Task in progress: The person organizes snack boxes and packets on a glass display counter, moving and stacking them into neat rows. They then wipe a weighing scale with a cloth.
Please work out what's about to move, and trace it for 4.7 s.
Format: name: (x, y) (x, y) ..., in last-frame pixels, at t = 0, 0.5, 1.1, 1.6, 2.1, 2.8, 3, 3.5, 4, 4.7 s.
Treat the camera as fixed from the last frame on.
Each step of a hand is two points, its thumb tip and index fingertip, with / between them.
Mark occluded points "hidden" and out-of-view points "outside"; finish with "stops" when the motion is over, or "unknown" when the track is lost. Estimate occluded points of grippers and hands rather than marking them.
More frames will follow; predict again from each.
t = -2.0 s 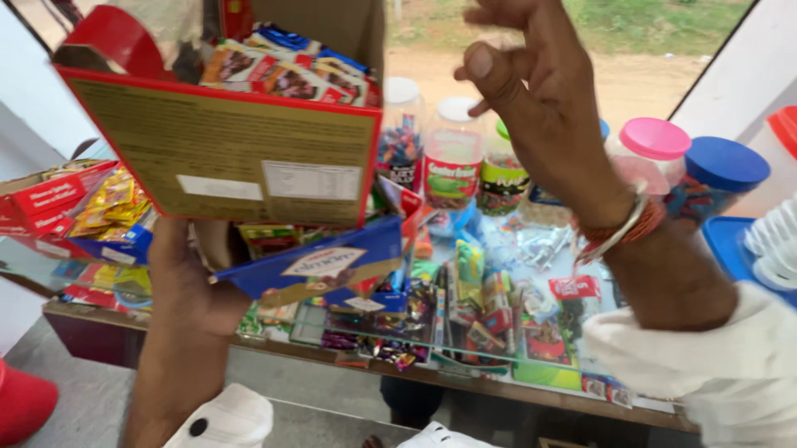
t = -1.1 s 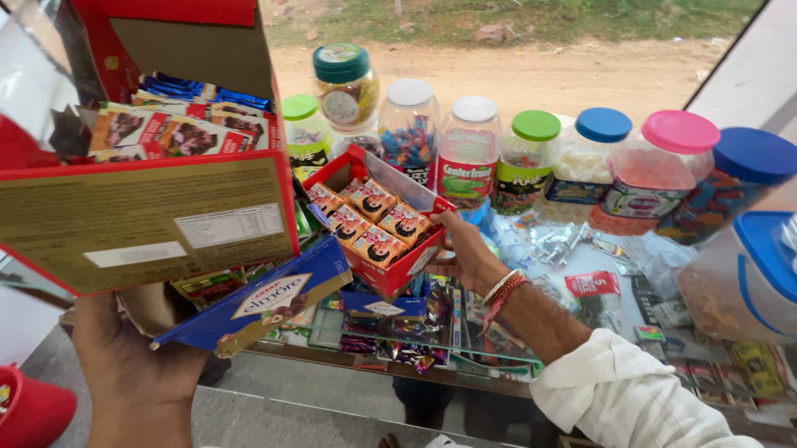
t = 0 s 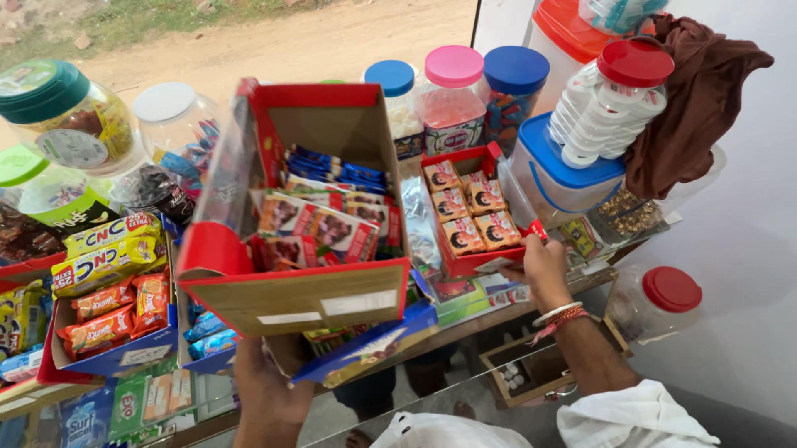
red box of brown and blue sachets: (305, 212) (367, 228) (382, 218) (358, 237) (354, 236) (354, 236) (354, 236) (354, 236) (354, 236) (349, 212)
blue Elmore box of green sachets: (361, 342) (388, 336) (381, 311) (372, 322) stops
red box of Parle-G biscuits: (473, 212) (477, 208) (473, 205) (473, 205) (479, 203) (487, 201) (486, 201) (488, 198) (482, 201) (482, 201)
left hand: (268, 326)/(277, 297) (304, 307)/(330, 289) (319, 278)/(342, 263) (275, 264)/(309, 241) (478, 307)/(446, 251) (492, 271)/(459, 225) (494, 270)/(460, 224) (498, 272)/(463, 223) (473, 277)/(452, 222) (303, 258)/(272, 220)
right hand: (528, 235)/(516, 239) (525, 219)/(551, 209) (411, 280)/(425, 256) (395, 293)/(406, 269) (493, 245)/(501, 215) (519, 250)/(521, 225) (520, 247)/(519, 222) (524, 245)/(522, 219) (449, 234)/(452, 197) (392, 223)/(377, 213)

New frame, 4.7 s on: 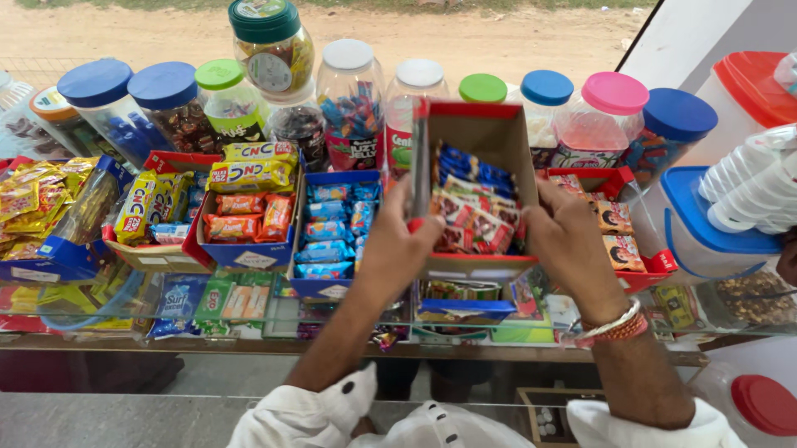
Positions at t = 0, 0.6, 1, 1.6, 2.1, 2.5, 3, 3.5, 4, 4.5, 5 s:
red box of brown and blue sachets: (473, 193) (300, 183) (245, 187) (204, 235) (188, 224) (184, 239) (206, 240) (249, 250) (302, 269) (327, 270) (334, 269)
blue Elmore box of green sachets: (466, 299) (466, 299) (460, 250) (452, 233) (144, 96) outside (98, 122) (143, 129) (214, 144) (250, 140) (254, 146)
blue box of blue biscuit packs: (334, 230) (334, 230) (334, 230) (334, 230) (334, 230) (334, 230) (334, 230) (351, 236) (456, 228) (506, 206) (511, 216)
left hand: (437, 216)/(417, 176) (243, 221)/(244, 177) (189, 229)/(173, 170) (149, 285)/(129, 226) (131, 243)/(111, 190) (89, 202)/(78, 156) (104, 217)/(93, 173) (139, 221)/(137, 184) (184, 280)/(191, 246) (215, 260)/(218, 240) (219, 279)/(229, 240)
right hand: (532, 209)/(517, 197) (397, 241)/(408, 226) (432, 316)/(427, 276) (458, 294)/(441, 272) (227, 215)/(176, 201) (64, 178)/outside (377, 200)/(393, 169) (398, 235)/(405, 241) (505, 232)/(513, 239) (470, 263)/(489, 245) (521, 283)/(533, 267)

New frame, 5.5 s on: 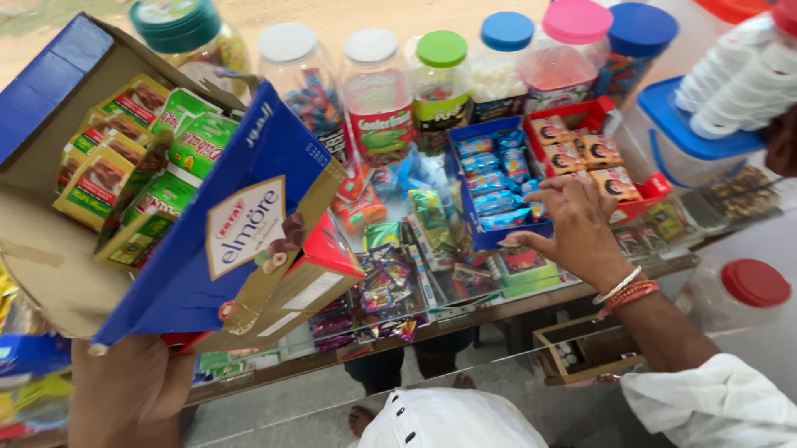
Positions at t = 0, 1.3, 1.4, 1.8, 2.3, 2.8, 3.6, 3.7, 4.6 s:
red box of brown and blue sachets: (305, 286) (181, 338) (193, 332) (243, 302) (216, 323) (165, 385) (326, 304) (326, 307) (292, 274)
blue Elmore box of green sachets: (162, 187) outside (23, 269) (90, 229) (46, 263) outside (318, 209) (324, 211) (325, 219)
blue box of yellow and orange packs: hidden (328, 233) (347, 226) (425, 201) (430, 197) (432, 175) stops
left hand: (178, 344)/(176, 303) outside outside (87, 357)/(84, 328) (27, 368)/(27, 336) (26, 421)/(18, 376) (267, 285)/(253, 244) (270, 285)/(256, 239) (205, 277)/(198, 262)
right hand: (516, 238)/(532, 202) (363, 283)/(376, 252) (379, 278)/(393, 249) (448, 260)/(468, 241) (446, 255)/(468, 236) (318, 257)/(322, 213) (348, 203)/(342, 218) (340, 219)/(339, 222) (337, 225)/(366, 201)

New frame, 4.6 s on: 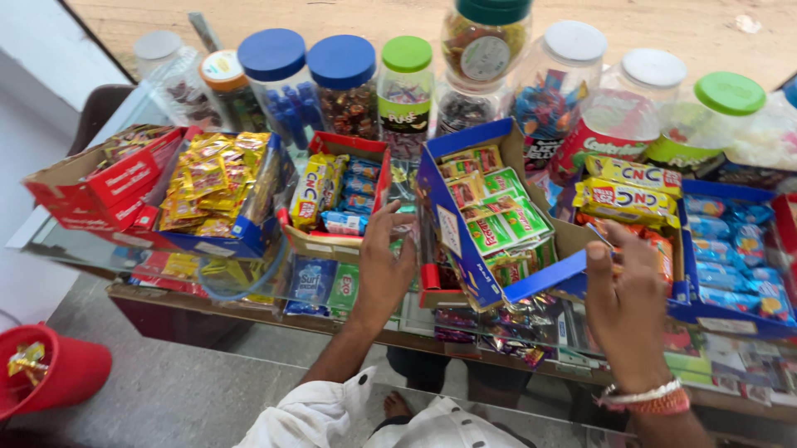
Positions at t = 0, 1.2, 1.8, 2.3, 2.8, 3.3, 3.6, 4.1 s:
red box of yellow and blue packs: (336, 197) (315, 187) (323, 188) (353, 194) stops
blue box of yellow sachets: (222, 193) (170, 179) (192, 184) (199, 195) (190, 204) stops
single yellow sachet: hidden hidden (286, 199) (286, 199) (285, 197) (272, 204) (268, 209) (179, 142)
single yellow sachet: hidden hidden hidden hidden (117, 106) (251, 149) (259, 159) (221, 100)
left hand: (409, 234)/(409, 219) (153, 226)/(124, 208) (166, 228)/(134, 218) (160, 239)/(140, 217) (107, 185)/(90, 149) (244, 153)/(254, 143) (256, 163)/(259, 155) (214, 100)/(225, 85)
right hand: (593, 241)/(611, 226) (297, 248)/(296, 227) (249, 222)/(260, 205) (259, 219)/(265, 199) (265, 230)/(271, 200) (260, 236)/(261, 203) (261, 233)/(260, 211) (190, 154)/(185, 129)

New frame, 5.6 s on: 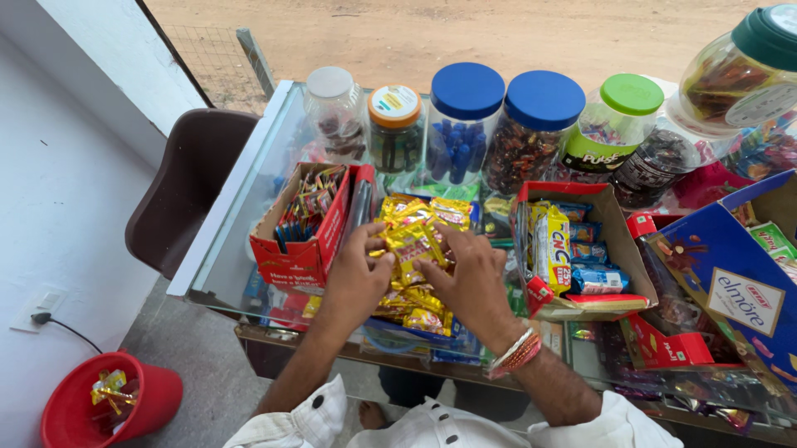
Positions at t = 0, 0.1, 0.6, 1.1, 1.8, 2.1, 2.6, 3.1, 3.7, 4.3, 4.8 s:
red KitKat box of sachets: (309, 227) (309, 227) (309, 227) (309, 227) (309, 227) (309, 227) (309, 227) (309, 227) (309, 227) (319, 227) (319, 247)
strip of yellow sachets: (413, 241) (415, 242) (438, 232) (416, 222) (431, 226) (445, 218) (428, 240) (421, 234) stops
left hand: (390, 256)/(381, 225) (392, 255)/(381, 223) (405, 249)/(401, 222) (410, 262)/(369, 215) (438, 280)/(392, 229) (440, 282)/(412, 232) (392, 256)/(378, 215) (404, 259)/(386, 225) (399, 252)/(373, 223) (282, 209)/(290, 190) (284, 260)/(303, 230)
right hand: (418, 266)/(436, 227) (421, 267)/(440, 229) (457, 236)/(449, 235) (439, 227)/(430, 224) (456, 223)/(459, 221) (482, 201)/(472, 212) (451, 233)/(454, 219) (415, 275)/(403, 242) (467, 243)/(483, 222) (473, 250)/(470, 228) (473, 250)/(473, 227)

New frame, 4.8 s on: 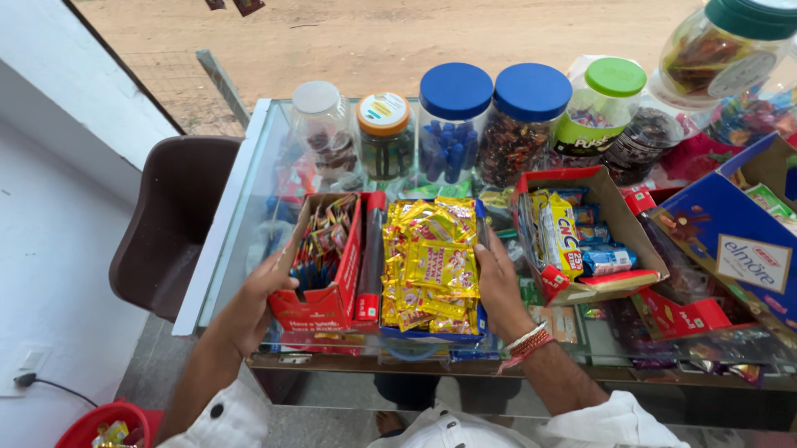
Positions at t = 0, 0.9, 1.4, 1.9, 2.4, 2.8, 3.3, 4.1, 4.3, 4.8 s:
blue Elmore box of green sachets: (741, 230) (741, 230) (741, 230) (741, 230) (741, 230) (760, 247) (791, 233) (679, 264) stops
red box of yellow and blue packs: (583, 234) (583, 234) (583, 234) (583, 234) (583, 234) (591, 248) (580, 258) (547, 261) (547, 257) (570, 261)
blue box of yellow sachets: (431, 268) (422, 238) (420, 236) (414, 247) stops
red KitKat box of sachets: (327, 261) (323, 246) (321, 247) (315, 250) (331, 256) stops
left hand: (292, 279)/(305, 245) (286, 248)/(304, 225) (286, 244)/(306, 217) (266, 226)/(264, 205) (600, 339)/(587, 294) (592, 320)/(590, 289) (581, 320)/(572, 283) (536, 323)/(543, 305) (537, 322)/(546, 305) (593, 331)/(601, 286)
right hand: (480, 247)/(475, 224) (462, 212)/(450, 198) (462, 211)/(449, 195) (474, 214)/(472, 201) outside outside outside (732, 354)/(757, 351) (707, 348)/(727, 346) (703, 332)/(723, 329)

